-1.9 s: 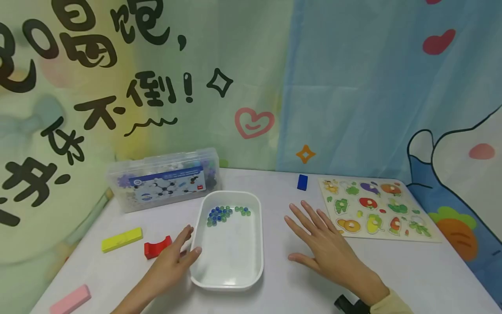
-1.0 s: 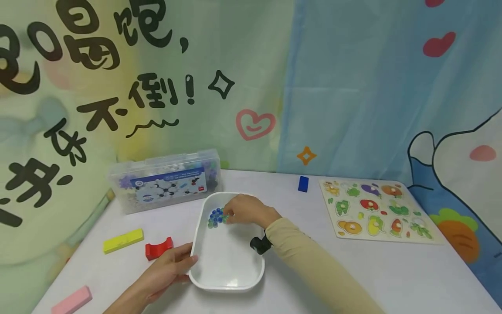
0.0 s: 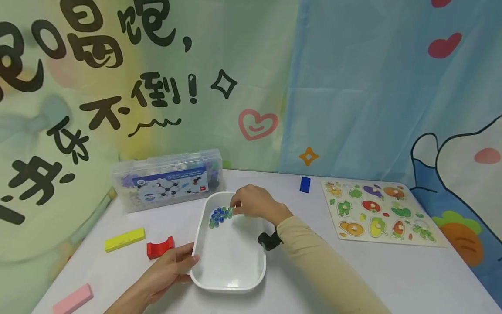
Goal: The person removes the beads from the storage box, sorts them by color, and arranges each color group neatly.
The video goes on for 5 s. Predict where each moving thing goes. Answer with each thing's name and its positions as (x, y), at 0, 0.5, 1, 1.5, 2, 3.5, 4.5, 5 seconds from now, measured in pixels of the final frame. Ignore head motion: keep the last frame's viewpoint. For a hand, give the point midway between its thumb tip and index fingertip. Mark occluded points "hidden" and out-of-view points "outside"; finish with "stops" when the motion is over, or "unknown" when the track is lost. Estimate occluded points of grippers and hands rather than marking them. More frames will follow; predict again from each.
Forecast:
green glass bead: (234, 208) (275, 210) (280, 230) (279, 231) (278, 231) hidden (278, 231) (278, 231)
green glass bead: hidden hidden hidden hidden hidden hidden (249, 199) (285, 220)
right hand: (239, 209) (279, 211) (286, 229) (285, 230) (283, 231) (219, 225) (255, 201) (291, 219)

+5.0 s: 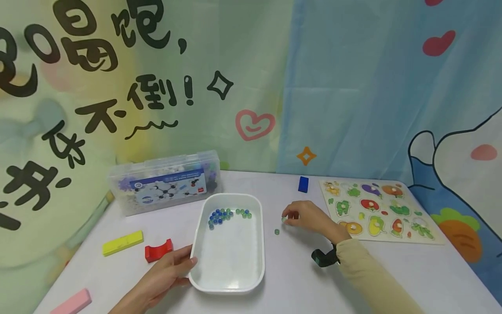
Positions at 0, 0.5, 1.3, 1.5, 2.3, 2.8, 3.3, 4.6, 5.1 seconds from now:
green glass bead: (284, 220) (283, 231) stops
green glass bead: hidden hidden hidden hidden hidden hidden (225, 217) (288, 228) (287, 231)
right hand: (289, 219) (287, 230) (287, 231) (287, 227) (234, 208) (231, 217) (231, 220) (293, 227) (292, 231)

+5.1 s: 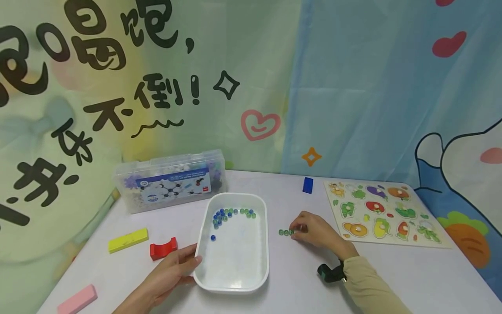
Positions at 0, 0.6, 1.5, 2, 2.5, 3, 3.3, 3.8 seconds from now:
green glass bead: hidden hidden hidden hidden (227, 218) (261, 204) (296, 218) (298, 232)
right hand: (296, 231) (296, 232) (237, 210) (233, 219) (234, 221) (265, 206) (299, 218) (301, 231)

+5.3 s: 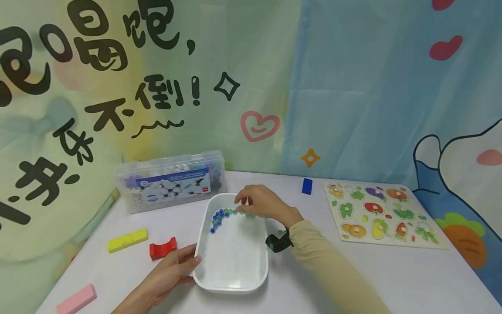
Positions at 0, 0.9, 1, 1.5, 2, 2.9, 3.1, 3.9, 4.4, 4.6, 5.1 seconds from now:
green glass bead: hidden hidden hidden (217, 214) (280, 214) (302, 233) stops
right hand: (243, 206) (223, 223) (223, 224) (224, 215) (284, 214) (306, 232) (305, 233) (295, 213) (240, 208) (235, 211) (238, 215)

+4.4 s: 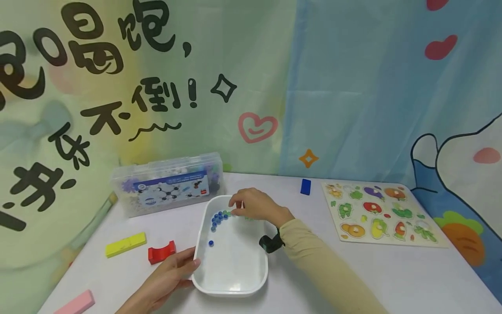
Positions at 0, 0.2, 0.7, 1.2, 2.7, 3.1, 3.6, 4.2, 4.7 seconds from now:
green glass bead: hidden hidden hidden (232, 213) (305, 235) stops
right hand: (238, 210) (234, 213) (237, 216) (237, 216) (309, 235) (308, 235) (309, 231) (259, 199) (232, 212)

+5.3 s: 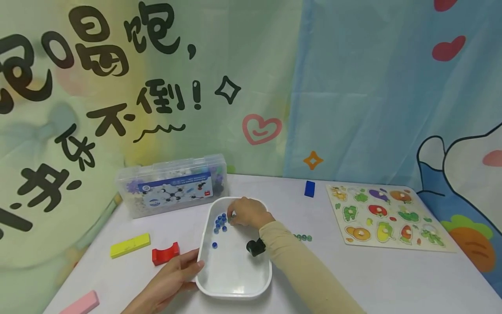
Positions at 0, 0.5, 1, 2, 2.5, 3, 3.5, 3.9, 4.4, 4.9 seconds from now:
green glass bead: (233, 215) (235, 211) (290, 211) (315, 238) stops
right hand: (237, 219) (242, 212) (295, 214) (319, 237) (319, 236) (302, 212) (252, 204) (249, 214) (253, 214) (248, 214)

